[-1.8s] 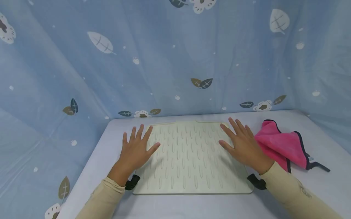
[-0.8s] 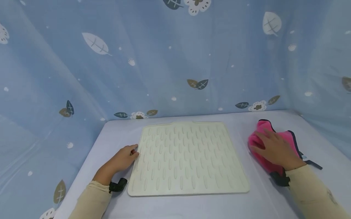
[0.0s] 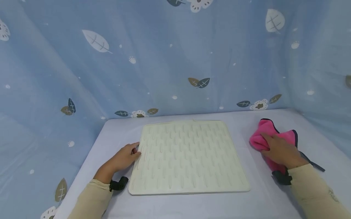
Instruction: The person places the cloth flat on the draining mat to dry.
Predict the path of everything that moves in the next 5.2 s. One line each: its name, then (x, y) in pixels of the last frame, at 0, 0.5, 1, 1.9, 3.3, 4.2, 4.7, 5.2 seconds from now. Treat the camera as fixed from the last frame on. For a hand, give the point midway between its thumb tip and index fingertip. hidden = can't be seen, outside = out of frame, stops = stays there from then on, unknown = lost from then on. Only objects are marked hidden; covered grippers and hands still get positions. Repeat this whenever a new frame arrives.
pink cloth with black trim: (273, 142) (269, 139) (259, 137) (246, 134) (220, 133) (193, 127) (180, 128) (179, 137)
right hand: (264, 145) (267, 142) (262, 137) (255, 132) (231, 131) (202, 123) (188, 122) (183, 137)

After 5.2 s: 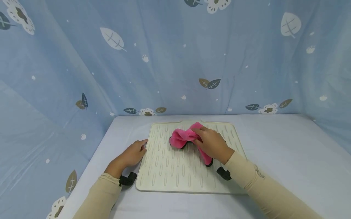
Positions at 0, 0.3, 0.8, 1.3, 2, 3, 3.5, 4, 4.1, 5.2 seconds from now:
pink cloth with black trim: (190, 136) (192, 139) (195, 139) (196, 139) (197, 139) (199, 138) (201, 138) (200, 138) (200, 138) (197, 139)
left hand: (145, 145) (145, 145) (145, 145) (145, 145) (145, 145) (145, 144) (192, 151) (210, 162) (207, 163) (172, 157)
right hand: (192, 137) (192, 144) (206, 143) (218, 151) (215, 155) (227, 145) stops

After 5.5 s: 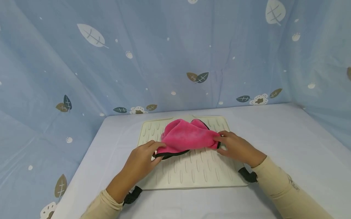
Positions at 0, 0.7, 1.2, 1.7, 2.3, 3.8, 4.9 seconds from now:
left hand: (163, 154) (159, 150) (162, 152) (169, 157) (168, 155) (159, 147) (170, 166)
right hand: (216, 147) (219, 142) (214, 145) (202, 160) (202, 163) (200, 152) (210, 153)

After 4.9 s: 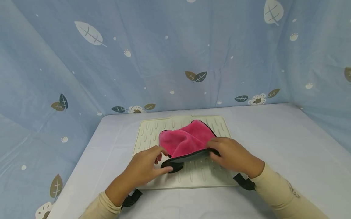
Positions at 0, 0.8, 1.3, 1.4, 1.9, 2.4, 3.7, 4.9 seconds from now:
pink cloth with black trim: (188, 142) (187, 140) (188, 147) (189, 149) (189, 151) (189, 151) (184, 148) (186, 149)
left hand: (168, 165) (152, 147) (158, 162) (159, 168) (156, 149) (162, 141) (156, 116) (169, 149)
right hand: (208, 153) (208, 163) (211, 172) (210, 172) (210, 174) (210, 173) (206, 172) (201, 179)

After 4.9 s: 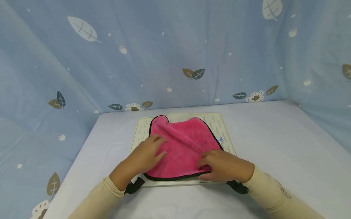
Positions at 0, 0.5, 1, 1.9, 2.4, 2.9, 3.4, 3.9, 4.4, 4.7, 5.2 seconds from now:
left hand: (166, 148) (169, 166) (169, 168) (169, 167) (169, 168) (169, 168) (163, 151) (156, 119) (159, 123) (159, 124) (161, 121)
right hand: (198, 177) (203, 144) (202, 124) (200, 121) (210, 116) (211, 121) (209, 122) (207, 120) (207, 122) (207, 121) (204, 122)

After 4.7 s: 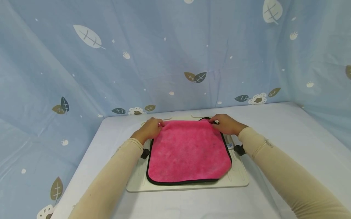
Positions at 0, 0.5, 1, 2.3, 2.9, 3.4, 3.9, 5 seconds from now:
left hand: (162, 127) (163, 125) (158, 120) (175, 153) (178, 170) stops
right hand: (210, 124) (207, 125) (209, 119) (208, 152) (209, 178) (211, 178) (215, 169) (216, 160)

